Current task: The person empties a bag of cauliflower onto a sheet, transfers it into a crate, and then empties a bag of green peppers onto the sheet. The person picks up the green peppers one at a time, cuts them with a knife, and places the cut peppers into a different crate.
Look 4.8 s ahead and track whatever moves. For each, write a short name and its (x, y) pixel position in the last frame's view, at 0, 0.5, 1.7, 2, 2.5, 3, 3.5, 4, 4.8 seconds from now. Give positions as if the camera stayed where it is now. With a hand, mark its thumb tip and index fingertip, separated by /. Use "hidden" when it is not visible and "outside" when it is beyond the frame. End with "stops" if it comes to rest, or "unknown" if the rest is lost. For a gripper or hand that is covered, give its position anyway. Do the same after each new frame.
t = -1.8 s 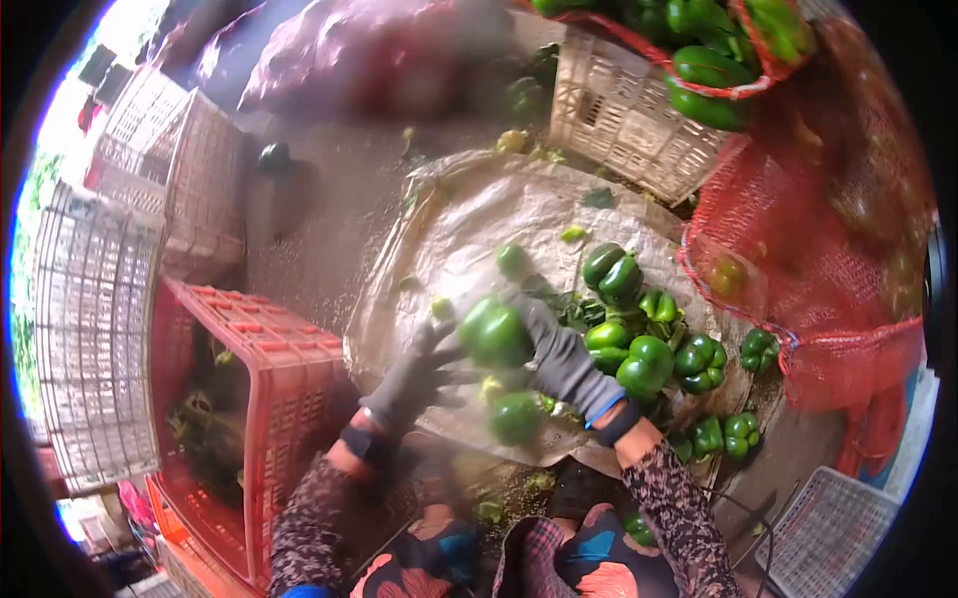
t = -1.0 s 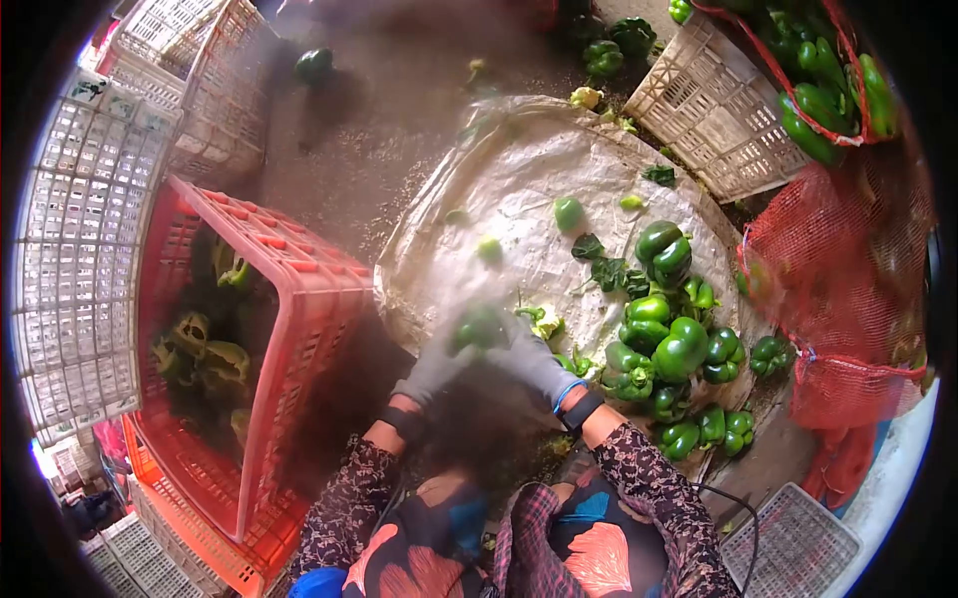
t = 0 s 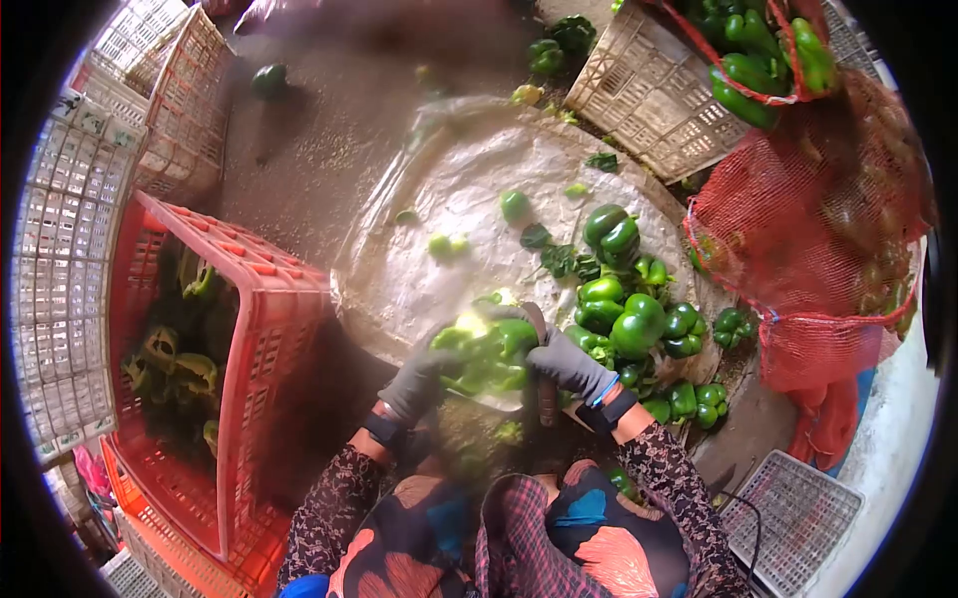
small knife with wooden handle: (542, 359) (570, 388) (556, 374) (552, 369) (576, 386) (595, 399) (617, 415) (654, 467) (630, 371)
large dark green bell pepper: (611, 235) (611, 235) (582, 230) (505, 323) (417, 337) (141, 575) (97, 514) outside hidden
left hand: (458, 357)/(469, 324) (449, 327)/(472, 325) (513, 281)/(510, 253) (482, 337)/(500, 288) (362, 371)/(400, 332) unknown
right hand: (528, 363)/(495, 320) (589, 319)/(572, 319) (591, 262)/(615, 198) (546, 367)/(559, 295) (535, 438)/(516, 429) (580, 420)/(561, 408) (560, 416)/(551, 398) (573, 439)/(566, 408) (624, 337)/(670, 304)

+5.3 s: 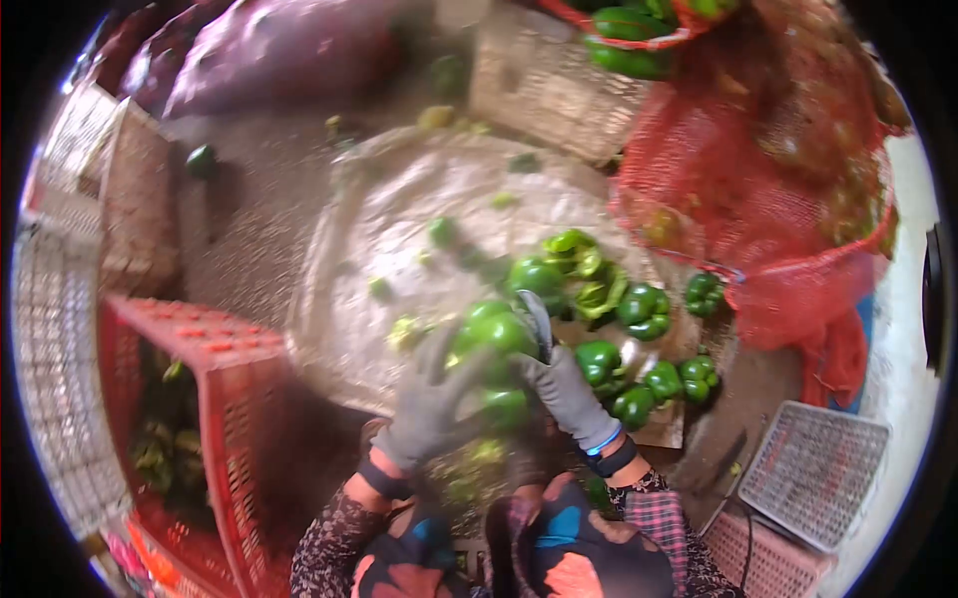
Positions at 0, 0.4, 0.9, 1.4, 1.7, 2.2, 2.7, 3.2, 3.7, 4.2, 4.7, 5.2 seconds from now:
small knife with wooden handle: (539, 329) hidden hidden hidden (448, 423) hidden hidden hidden hidden hidden hidden hidden
glossy green bell pepper: (495, 338) (370, 396) (361, 409) (390, 394) (408, 435) (347, 335) (350, 391) (406, 423) (195, 494) hidden hidden hidden
lobed green bell pepper: (545, 362) (545, 362) (545, 362) (545, 362) (545, 362) (545, 362) (545, 362) (545, 362) (545, 358) (546, 355) (438, 412) (333, 409)
left hand: (484, 402)/(478, 336) (348, 385)/(351, 372) (322, 395)/(338, 376) (375, 403)/(360, 354) (393, 449)/(398, 404) (318, 401)/(328, 372) (332, 395)/(333, 362) (394, 402)/(403, 378) (176, 493)/(168, 453) (212, 514)/(213, 515) (434, 461)/(403, 363) (252, 456)/(279, 385)
right hand: (515, 360)/(523, 310) (412, 394)/(410, 383) (428, 429)/(419, 423) (389, 430)/(390, 359) (426, 464)/(420, 392) (298, 403)/(302, 333) (356, 430)/(347, 373) (412, 423)/(407, 403) (472, 306)/(473, 270) (533, 375)/(570, 338) (460, 441)/(440, 363) (377, 422)/(353, 344)

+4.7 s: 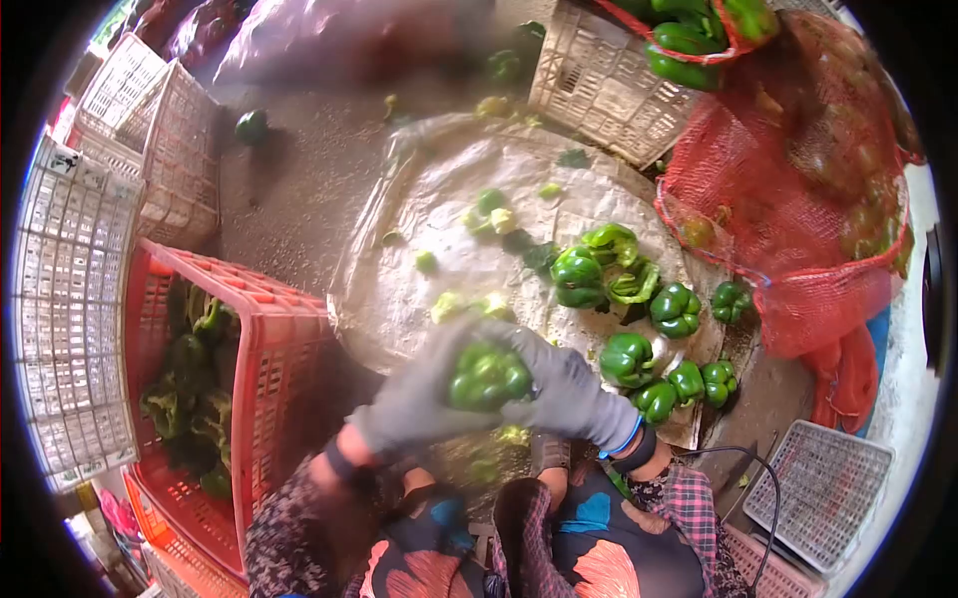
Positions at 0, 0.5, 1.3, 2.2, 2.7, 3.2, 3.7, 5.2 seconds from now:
small knife with wooden handle: hidden hidden hidden hidden (573, 356) (559, 365) (543, 375) (433, 355)
lobed green bell pepper: (488, 375) (373, 366) hidden hidden hidden hidden hidden hidden
round green bell pepper: (542, 379) (542, 379) hidden (543, 378) (536, 367) (469, 340) (420, 335) (418, 257)
left hand: (483, 420)/(465, 319) (302, 395)/(336, 329) (218, 462)/(171, 405) (184, 487)/(169, 464) (544, 381)/(525, 339) (483, 369)/(441, 316) (419, 356)/(410, 310) (401, 361)/(382, 311)
right hand: (510, 403)/(500, 323) (439, 371)/(422, 294) (180, 431)/(142, 370) (543, 375)/(553, 337) (545, 381)/(562, 337) (511, 367)/(515, 362) (525, 394)/(530, 364) (370, 304)/(389, 212)

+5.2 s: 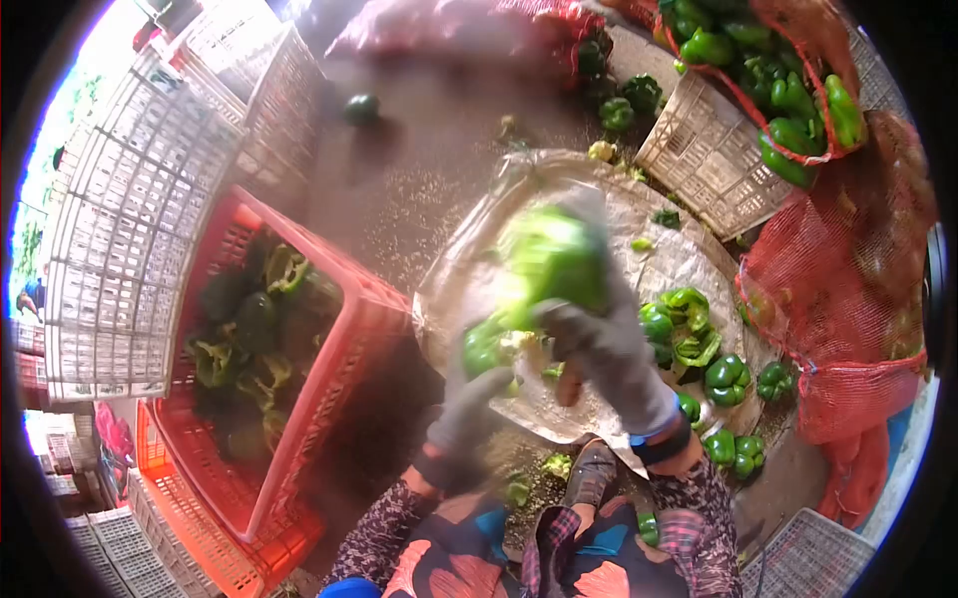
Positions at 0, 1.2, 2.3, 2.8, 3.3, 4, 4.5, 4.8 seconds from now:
small knife with wooden handle: (572, 380) hidden hidden hidden hidden (597, 406) (596, 390) (280, 366)
green bell pepper: (656, 329) (661, 325) (599, 370) (506, 376) (497, 377) (552, 387) (523, 368) (261, 284)
left hand: (506, 377)/(490, 325) (212, 394)/(190, 370) (596, 356)/(592, 335) (510, 388)/(499, 353) (500, 379)/(496, 359) (549, 390)/(555, 358) (456, 409)/(468, 354) (169, 415)/(127, 372)
right hand: (533, 324)/(551, 243) (639, 347)/(669, 311) (618, 373)/(628, 342) (518, 392)/(526, 357) (504, 387)/(513, 349) (582, 388)/(569, 349) (562, 364)/(548, 343) (234, 348)/(227, 321)

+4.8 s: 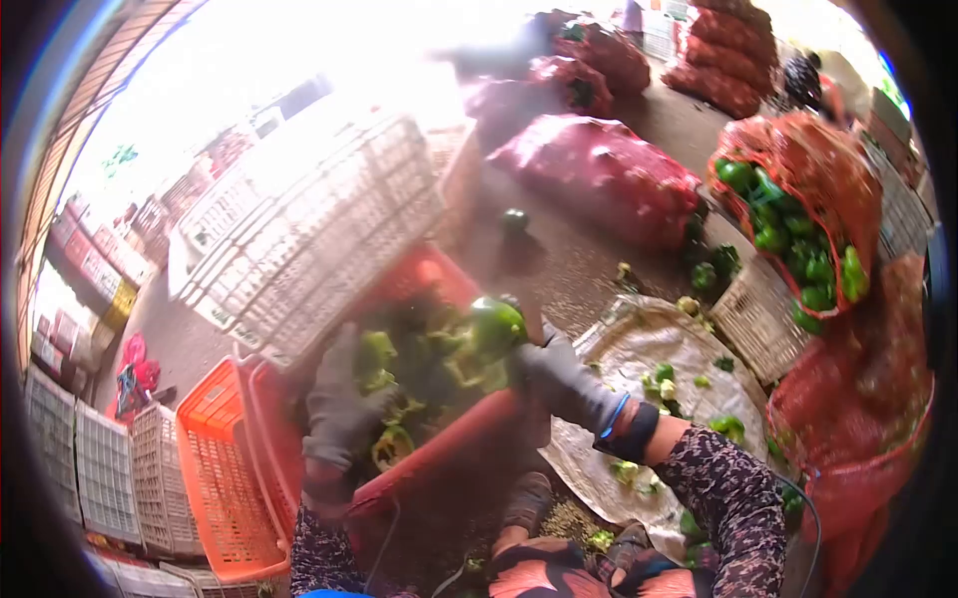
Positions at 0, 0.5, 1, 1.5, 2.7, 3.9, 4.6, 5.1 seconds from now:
green bell pepper: (495, 327) (423, 357) (406, 346) (553, 386) hidden hidden hidden hidden
split green bell pepper: (725, 433) (725, 433) (725, 433) (725, 433) (722, 428) (643, 442) (636, 440) (640, 449)
left hand: (396, 380)/(366, 333) (439, 371)/(436, 349) (393, 348)/(417, 348) (550, 375)/(555, 378) (649, 445)/(658, 441) (660, 436)/(651, 423) (627, 421)/(639, 423) (615, 436)/(615, 421)
right hand: (509, 354)/(499, 338) (448, 376)/(428, 334) (417, 366)/(415, 321) (555, 402)/(546, 384) (740, 428)/(746, 417) (652, 449)/(661, 430) (674, 458)/(665, 436) (659, 453)/(669, 424)

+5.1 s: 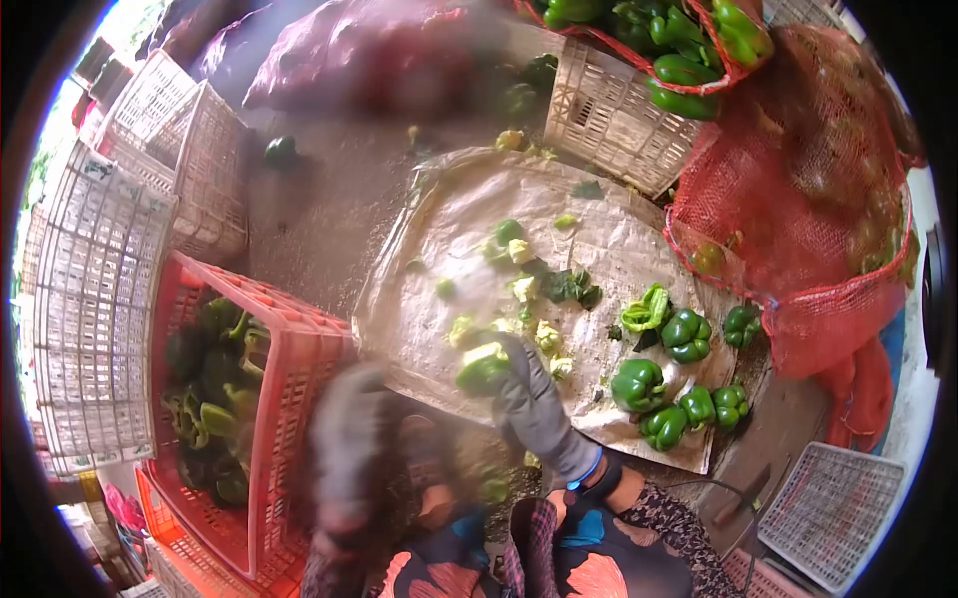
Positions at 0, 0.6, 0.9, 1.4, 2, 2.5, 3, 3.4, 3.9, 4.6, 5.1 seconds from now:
small knife with wooden handle: hidden hidden (528, 361) hidden hidden hidden (649, 307) hidden hidden (674, 337) (590, 358)
split green bell pepper: (484, 368) (485, 349) (485, 342) hidden hidden hidden hidden hidden hidden hidden hidden
broken green pepper half: (645, 309) (645, 309) (645, 309) (645, 309) (645, 309) (656, 297) (627, 275) (453, 195) hidden hidden hidden
small green pepper piece: (509, 232) (509, 232) (509, 232) (509, 232) (509, 232) (509, 232) (414, 268) (250, 342) hidden hidden hidden
squat dark green bell pepper: (686, 335) (686, 335) (686, 335) (686, 335) (686, 335) (686, 335) (686, 335) (686, 335) (685, 334) (634, 321) (512, 331)
left hand: (389, 404)/(384, 379) (478, 369)/(482, 380) (452, 345)/(473, 359) (516, 376)/(516, 369) (482, 359)/(487, 354) (262, 387)/(244, 362) (505, 247)/(521, 224) (317, 340)/(304, 320) (391, 349)/(389, 324) (629, 342)/(610, 280) (541, 349)/(496, 288)
right hand: (495, 382)/(495, 333) (489, 390)/(488, 362) (518, 363)/(505, 352) (529, 356)/(529, 351) (571, 341)/(568, 331) (650, 316)/(654, 310) (637, 284)/(633, 283) (466, 269)/(453, 248) (671, 348)/(689, 313) (683, 308)/(664, 310) (588, 346)/(581, 343)

